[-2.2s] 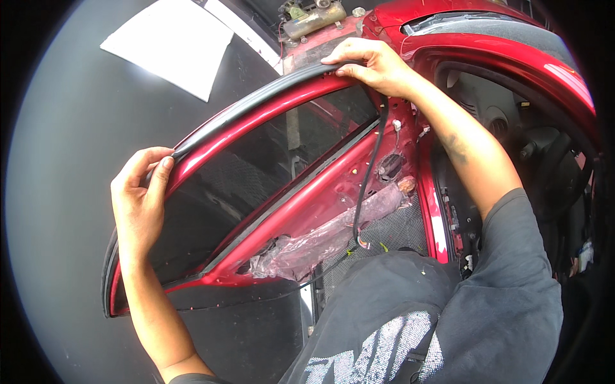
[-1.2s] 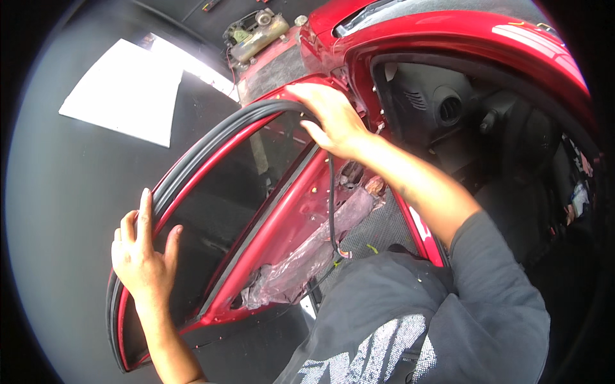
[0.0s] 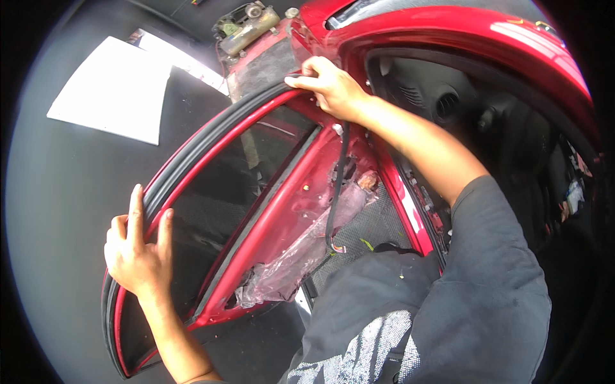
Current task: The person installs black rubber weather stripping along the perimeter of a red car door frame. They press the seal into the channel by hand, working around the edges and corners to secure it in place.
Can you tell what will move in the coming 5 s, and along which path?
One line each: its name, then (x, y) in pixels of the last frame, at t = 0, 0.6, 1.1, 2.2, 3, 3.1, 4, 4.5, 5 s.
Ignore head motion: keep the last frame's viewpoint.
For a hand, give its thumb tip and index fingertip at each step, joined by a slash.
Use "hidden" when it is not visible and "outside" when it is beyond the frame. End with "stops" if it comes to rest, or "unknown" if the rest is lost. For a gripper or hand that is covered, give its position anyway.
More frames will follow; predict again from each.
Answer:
black rubber weather strip: (211, 132) (242, 109) (246, 117) (251, 113) (257, 121) (259, 121) (268, 116) (263, 123) (261, 124)
left hand: (160, 211)/(132, 184) (157, 218)/(130, 193) (163, 221)/(132, 202) (168, 213)/(135, 197) (171, 218)/(134, 205) (171, 218)/(134, 205) stops
right hand: (315, 85)/(286, 81) (332, 88)/(327, 76) (327, 86)/(321, 77) (339, 102)/(340, 90) (345, 114)/(350, 98) (348, 121)/(356, 103) (358, 118)/(358, 111) (353, 120)/(351, 115) (351, 119)/(348, 116)

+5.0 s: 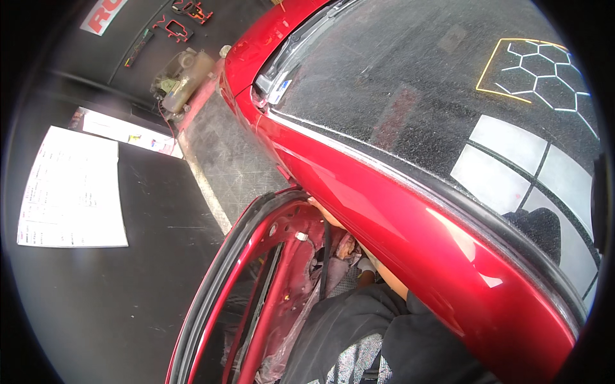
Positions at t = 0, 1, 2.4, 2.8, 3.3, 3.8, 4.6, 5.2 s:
black rubber weather strip: (221, 261) (188, 320) outside outside stops
red car door: (264, 293) (264, 293) (264, 293) (264, 293) (264, 293) (222, 329) (235, 372) outside
left hand: outside outside/(151, 380) outside outside outside/(428, 383) outside outside outside
right hand: (315, 204)/(311, 199) (348, 260)/(343, 246) (329, 359)/(324, 352) (322, 370)/(321, 364) outside unknown

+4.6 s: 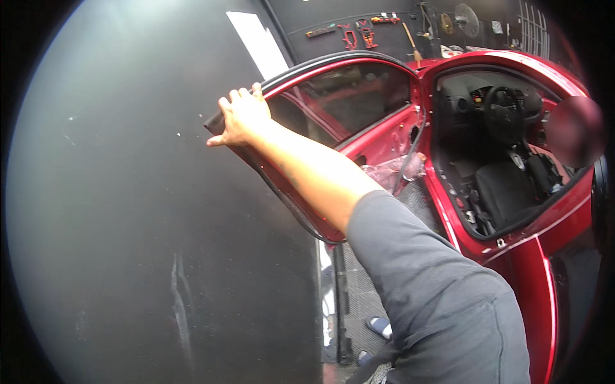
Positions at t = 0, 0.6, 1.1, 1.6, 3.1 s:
red car door: (346, 142) (444, 180) (459, 173) (441, 137) (342, 46)
left hand: (310, 353)/(310, 354) (327, 380)/(322, 373) (327, 298)/(328, 297) (321, 235)/(320, 237) (307, 127)/(307, 129)
right hand: (214, 143)/(230, 103) (558, 120)/(546, 105) unknown

